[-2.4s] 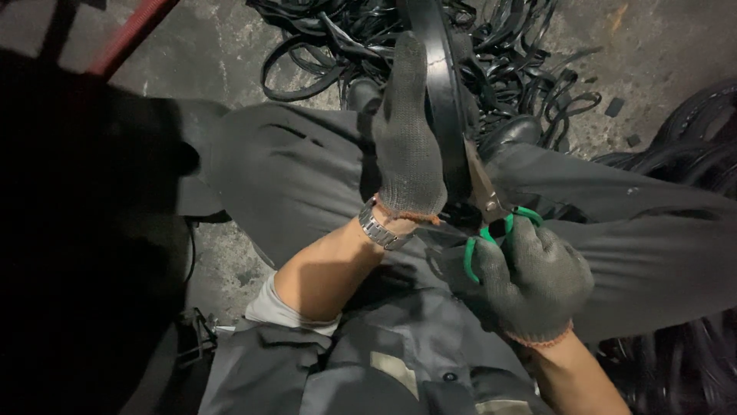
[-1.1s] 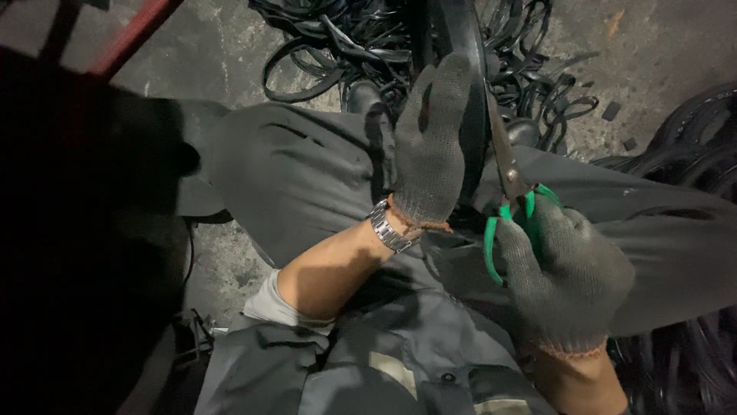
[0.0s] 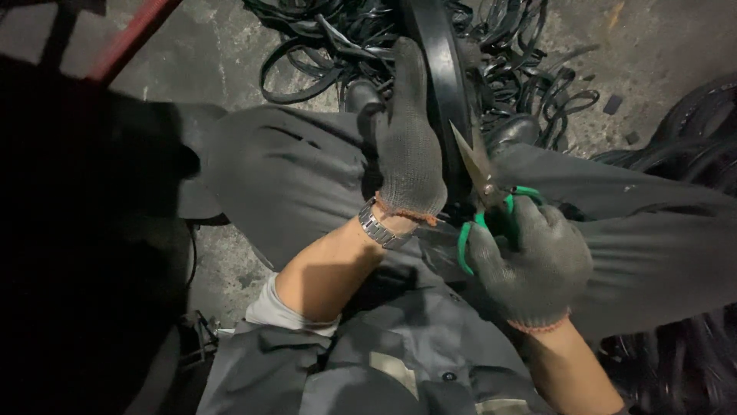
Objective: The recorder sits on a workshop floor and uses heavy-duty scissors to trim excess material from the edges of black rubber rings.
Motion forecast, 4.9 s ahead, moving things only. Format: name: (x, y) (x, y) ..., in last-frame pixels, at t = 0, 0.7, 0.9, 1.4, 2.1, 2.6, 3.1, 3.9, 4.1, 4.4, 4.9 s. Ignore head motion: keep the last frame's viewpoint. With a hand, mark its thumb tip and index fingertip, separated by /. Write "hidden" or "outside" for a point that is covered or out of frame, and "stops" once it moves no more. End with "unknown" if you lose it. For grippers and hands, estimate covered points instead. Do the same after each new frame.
green-handled scissors: (488, 193) (492, 187) (491, 187) (498, 189) (487, 206) (482, 202) (482, 200) (493, 185) (498, 180) (509, 173) (503, 167)
black rubber ring: (448, 92) (454, 93) (451, 93) (452, 93) (433, 93) (432, 95) (435, 95) (458, 92) (463, 89) (467, 84) (462, 88)
left hand: (407, 70)/(437, 48) (426, 93)/(421, 53) (427, 97)/(420, 62) (415, 70)/(452, 63) (382, 62)/(424, 40) (390, 58)/(442, 47) (402, 57)/(436, 59) (439, 81)/(454, 72) (449, 101)/(453, 66) (462, 105)/(469, 67) (440, 95)/(462, 82)
right hand: (469, 224)/(511, 197) (469, 217)/(508, 195) (472, 220)/(508, 198) (486, 219)/(515, 201) (476, 242)/(508, 220) (467, 229)/(498, 212) (467, 229)/(499, 211) (479, 220)/(504, 199) (492, 220)/(489, 208) (504, 207)/(522, 181) (497, 200)/(510, 177)

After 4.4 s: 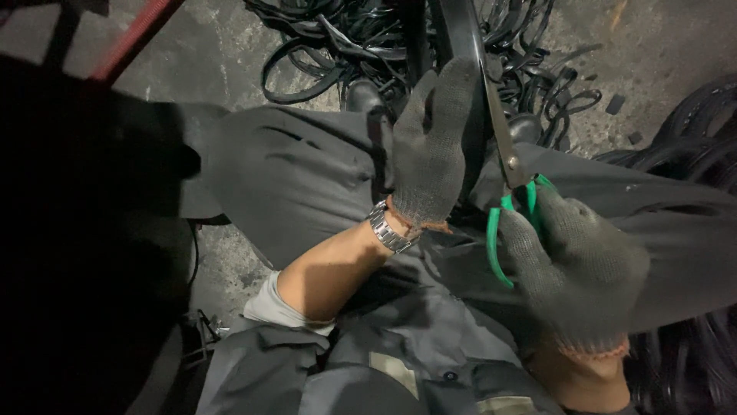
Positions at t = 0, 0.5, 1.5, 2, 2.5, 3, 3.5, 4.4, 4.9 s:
green-handled scissors: (515, 173) (508, 167) (492, 194) (489, 191) (492, 193) (499, 192) (499, 190) (522, 215) (505, 220)
black rubber ring: (472, 83) (467, 87) (451, 95) (452, 95) (454, 97) (462, 98) (463, 100) (459, 101) (456, 102)
left hand: (467, 104)/(474, 66) (445, 95)/(467, 81) (423, 87)/(431, 49) (435, 98)/(430, 56) (441, 98)/(439, 52) (442, 111)/(434, 69) (440, 114)/(440, 79) (422, 95)/(473, 92) (417, 80)/(455, 62)
right hand: (509, 207)/(528, 182) (502, 200)/(516, 177) (469, 221)/(513, 197) (470, 223)/(508, 209) (476, 225)/(505, 210) (474, 218)/(508, 208) (480, 221)/(515, 211) (522, 248)/(532, 226) (492, 249)/(515, 237)

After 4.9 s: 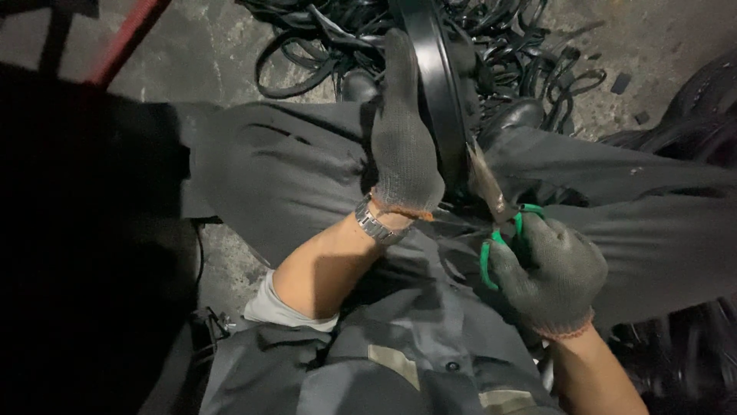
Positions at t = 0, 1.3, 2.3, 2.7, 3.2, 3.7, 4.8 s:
green-handled scissors: (501, 211) (486, 199) (491, 179) (510, 170) (507, 170) (486, 195) (478, 197)
black rubber ring: (442, 92) (443, 91) (456, 85) (468, 80) (457, 86) (430, 82) (424, 83)
left hand: (398, 72)/(440, 50) (409, 70)/(445, 64) (435, 84)/(447, 62) (452, 85)/(477, 82) (427, 74)/(469, 70) (380, 53)/(427, 32) (397, 69)/(398, 32)
right hand: (488, 242)/(512, 229) (472, 230)/(502, 215) (482, 211)/(497, 199) (503, 203)/(518, 178) (500, 205)/(516, 188) (473, 226)/(502, 206) (465, 226)/(497, 214)

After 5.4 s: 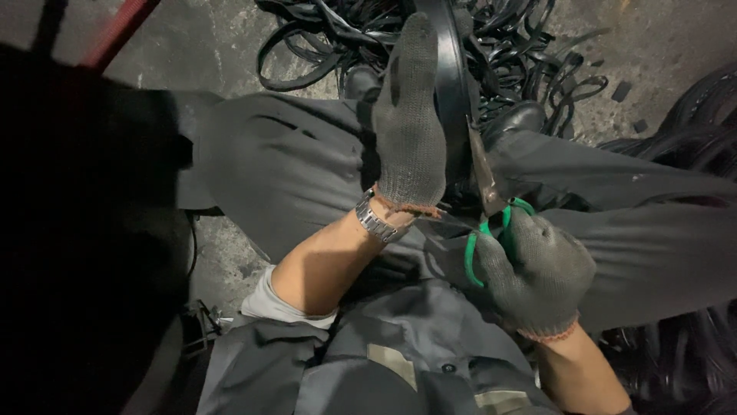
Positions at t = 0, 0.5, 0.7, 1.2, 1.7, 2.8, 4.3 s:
green-handled scissors: (491, 198) (497, 192) (504, 183) (523, 173) (631, 124) (508, 204) (523, 207)
black rubber ring: (453, 83) (462, 82) (473, 79) (484, 75) (524, 74) (468, 96) (454, 100)
left hand: (420, 58)/(431, 26) (438, 74)/(433, 49) (454, 77)/(451, 50) (476, 94)/(476, 65) (516, 129)/(527, 115) (425, 57)/(490, 76) (409, 71)/(458, 81)
right hand: (479, 235)/(504, 217) (485, 224)/(506, 219) (491, 215)/(510, 205) (518, 205)/(521, 190) (629, 147)/(616, 150) (488, 239)/(532, 207) (515, 239)/(533, 218)

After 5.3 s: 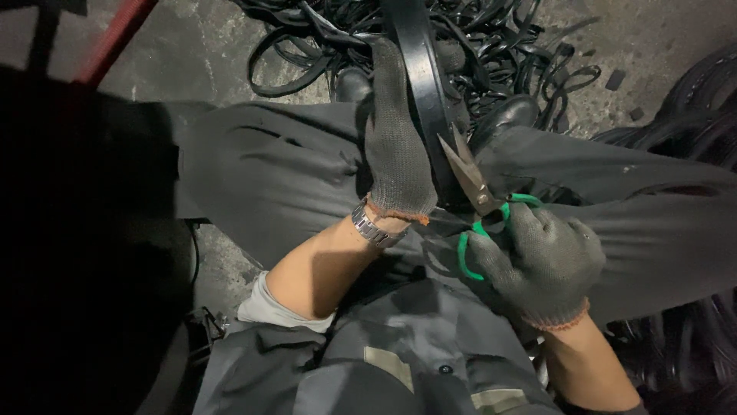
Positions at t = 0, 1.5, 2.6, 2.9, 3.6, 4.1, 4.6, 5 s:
green-handled scissors: (484, 202) (491, 213) (486, 195) (486, 191) (486, 192) (489, 172) (548, 140) (514, 176)
black rubber ring: (431, 98) (426, 91) (440, 89) (445, 88) (446, 89) (458, 85) (476, 82) (467, 87)
left hand: (387, 75)/(430, 72) (369, 46)/(434, 31) (404, 69)/(448, 81) (430, 93)/(440, 85) (410, 78)/(443, 82) (445, 109)/(457, 86) (450, 94)/(478, 76) (429, 65)/(469, 74)
right hand: (466, 233)/(509, 227) (481, 240)/(511, 221) (470, 228)/(503, 205) (474, 223)/(498, 212) (466, 226)/(504, 206) (474, 206)/(500, 199) (539, 168)/(546, 149) (510, 213)/(521, 191)

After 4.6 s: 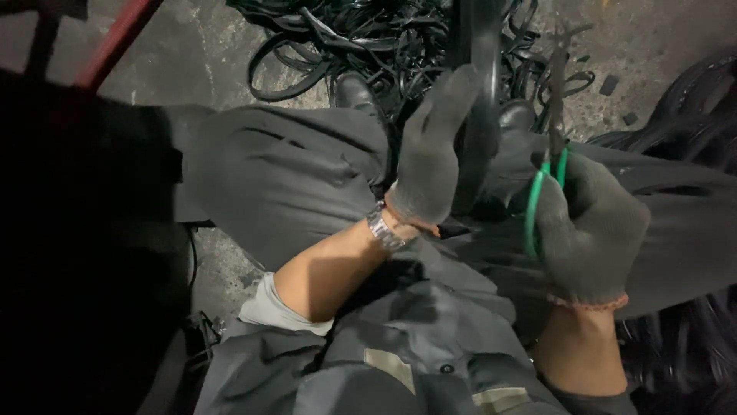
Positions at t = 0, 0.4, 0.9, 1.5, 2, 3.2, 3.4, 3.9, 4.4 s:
green-handled scissors: (554, 144) (518, 180) (487, 206) (487, 198) (511, 159) (487, 184) (491, 185) (508, 181) (498, 209)
black rubber ring: (484, 86) (473, 92) (436, 94) (446, 91) (480, 87) (449, 90) (452, 90) (448, 90) (446, 89)
left hand: (458, 97)/(486, 80) (437, 69)/(475, 79) (396, 67)/(408, 31) (414, 62)/(457, 80) (457, 102)/(458, 71) (417, 67)/(453, 67) (420, 73)/(444, 56) (425, 86)/(421, 42) (413, 67)/(427, 38)
right hand: (545, 172)/(551, 154) (514, 216)/(525, 195) (474, 239)/(504, 221) (473, 233)/(497, 223) (506, 193)/(521, 174) (469, 217)/(499, 208) (474, 218)/(505, 204) (504, 211)/(516, 193) (490, 243)/(515, 217)

